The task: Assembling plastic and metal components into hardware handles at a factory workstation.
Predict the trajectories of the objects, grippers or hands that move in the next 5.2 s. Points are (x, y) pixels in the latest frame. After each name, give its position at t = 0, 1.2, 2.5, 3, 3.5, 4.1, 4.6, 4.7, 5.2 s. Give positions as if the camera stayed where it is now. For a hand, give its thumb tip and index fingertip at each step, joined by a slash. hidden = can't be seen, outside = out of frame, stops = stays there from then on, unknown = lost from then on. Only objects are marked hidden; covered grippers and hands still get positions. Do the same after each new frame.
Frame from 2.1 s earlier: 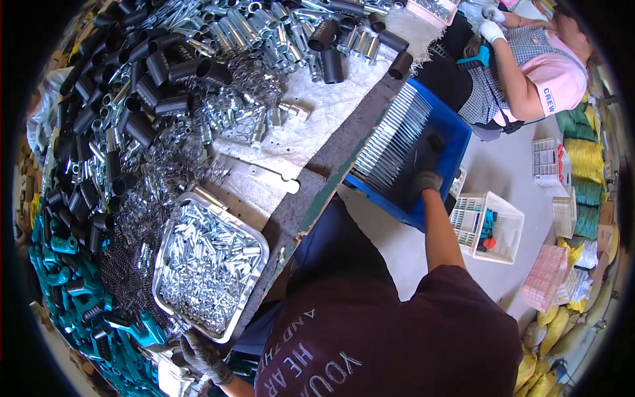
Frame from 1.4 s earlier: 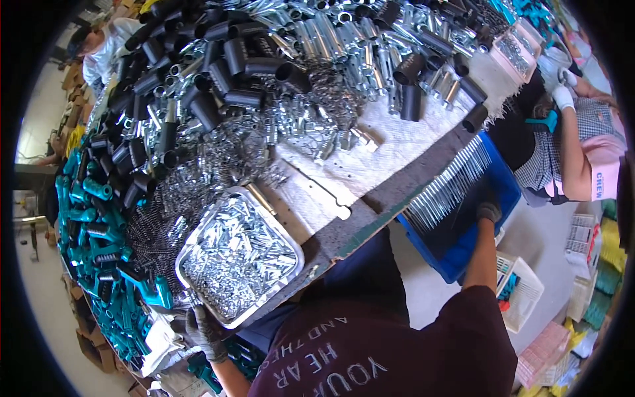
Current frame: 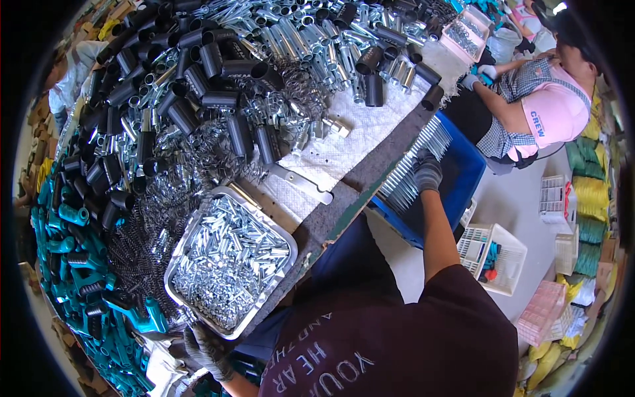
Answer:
slotted steel tube: (185, 319) (207, 329) (214, 337) (213, 336) (208, 332) (201, 322) stops
steel pin rod: hidden (209, 316) (197, 296) (198, 293) (199, 302) (191, 302) stops
left hand: (197, 327)/(196, 323) (218, 337)/(215, 327) (203, 340)/(226, 345) (200, 336)/(226, 339) (207, 340)/(223, 339) (203, 333)/(209, 324) stops
right hand: (416, 159)/(419, 153) (196, 309)/(205, 302) (177, 285)/(191, 274) (190, 295)/(196, 287) (195, 296)/(197, 286) (124, 233)/(126, 208) (108, 243)/(95, 220) (109, 241)/(95, 219) (101, 226)/(117, 221)

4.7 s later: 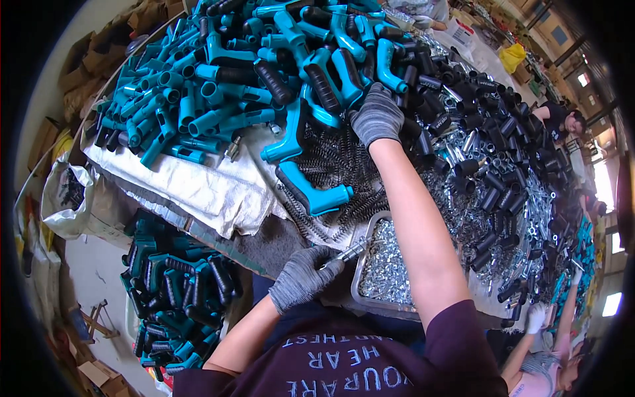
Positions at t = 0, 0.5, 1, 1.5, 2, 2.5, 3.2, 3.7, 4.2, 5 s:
slotted steel tube: (342, 258) (340, 255) (371, 274) (400, 292) (385, 298) (411, 288) (393, 255) hidden hidden (412, 321)
steel pin rod: (365, 244) (360, 242) (397, 263) hidden hidden hidden hidden hidden hidden hidden
teal plastic tube housing: hidden (454, 149) (466, 271) (445, 285) (420, 292) (408, 286) (389, 255) (398, 258) (443, 260) (423, 272)
left hand: (340, 264)/(337, 259) (334, 265)/(332, 261) (361, 281)/(360, 281) (392, 301)/(381, 298) (392, 286)/(388, 286) (400, 290)/(393, 280) (384, 273)/(376, 252) (392, 280)/(390, 248) (422, 272)/(416, 254) (426, 273)/(426, 268)
right hand: (359, 110)/(378, 91) (466, 166)/(436, 159) (475, 274)/(454, 251) (465, 278)/(464, 266) (445, 285)/(427, 278) (431, 278)/(412, 273) (420, 263)/(422, 258) (403, 263)/(410, 259) (454, 266)/(437, 250) (437, 277)/(419, 263)

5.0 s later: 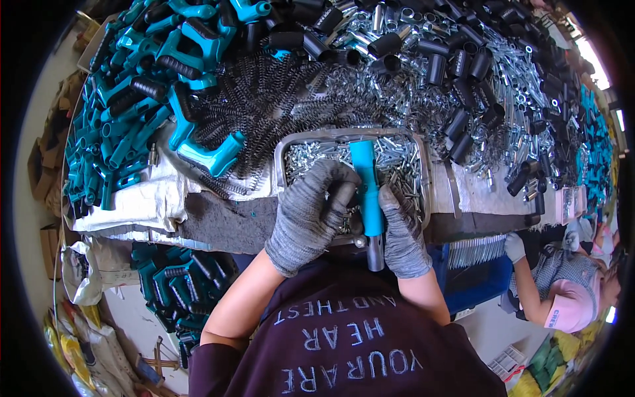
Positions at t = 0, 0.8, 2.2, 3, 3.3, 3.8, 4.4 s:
black plastic grip sleeve: (456, 123) (456, 123) (456, 123) (456, 123) (463, 122) (448, 180) (352, 197)
slotted steel tube: (375, 253) (370, 256) (383, 261) (444, 232) (472, 243) (459, 264) hidden
teal plastic tube housing: (367, 188) (372, 192) (375, 190) (477, 190) (505, 207) (471, 208) (382, 221)
left hand: (354, 188)/(352, 182) (380, 201)/(360, 185) (357, 196)/(352, 186) (449, 244)/(426, 213) (459, 162)/(475, 133) (460, 168)/(451, 157) (378, 234)/(369, 189)
right hand: (385, 188)/(363, 178) (383, 206)/(374, 178) (399, 180)/(364, 201) (496, 198)/(463, 183) (517, 213)/(501, 198) (490, 215)/(450, 208) (403, 239)/(376, 245)

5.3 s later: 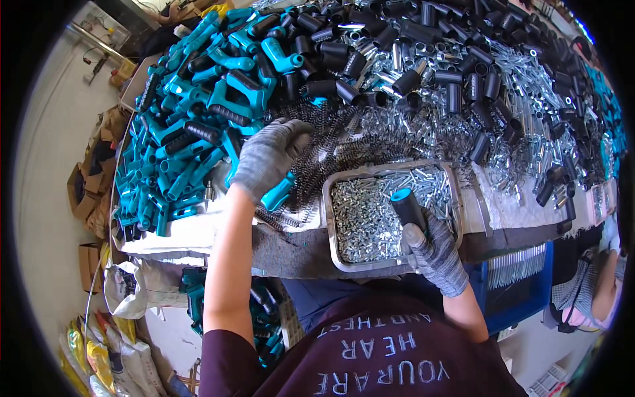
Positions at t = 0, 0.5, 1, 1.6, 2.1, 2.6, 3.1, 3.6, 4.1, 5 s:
black plastic grip sleeve: (408, 211) (389, 245) (393, 231) (383, 239) (378, 258) (372, 253) (431, 264) (406, 216) (387, 228) (444, 212)
teal plastic tube housing: (414, 224) (407, 256) (407, 245) (399, 252) (397, 269) (391, 283) (435, 289) (417, 250) (406, 260) (446, 241)
teal pistol-grip handle: (272, 198) (272, 198) (274, 195) (307, 201) (308, 213) (324, 203) (412, 181) (368, 167) (342, 179) (445, 139)
left hand: (311, 150)/(315, 139) (341, 222)/(358, 203) (265, 199)/(271, 167) (293, 212)/(290, 185) (305, 229)/(298, 218) (361, 225)/(347, 169) (322, 133)/(374, 126) (327, 142)/(362, 138) (338, 132)/(376, 135) (400, 82)/(391, 86)
right hand: (405, 229)/(398, 223) (381, 269)/(383, 244) (383, 253)/(390, 232) (377, 258)/(387, 233) (371, 278)/(382, 248) (387, 264)/(361, 274) (456, 256)/(412, 260) (413, 250)/(397, 250) (402, 256)/(400, 251) (415, 249)/(414, 239)

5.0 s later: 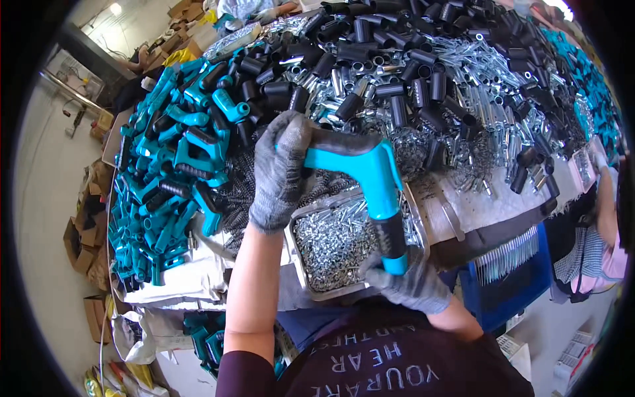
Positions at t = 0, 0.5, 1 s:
black plastic grip sleeve: (389, 234) (497, 240) (484, 248)
slotted steel tube: hidden (422, 225) (407, 229)
teal plastic tube housing: (395, 262) (465, 233) (451, 240)
teal pistol-grip handle: (371, 167) (553, 249) (536, 265)
left hand: (312, 126)/(314, 127) (337, 128)/(333, 118) (362, 207)/(359, 188)
right hand: (374, 271)/(370, 263) (452, 230)/(427, 219) (407, 245)/(410, 224)

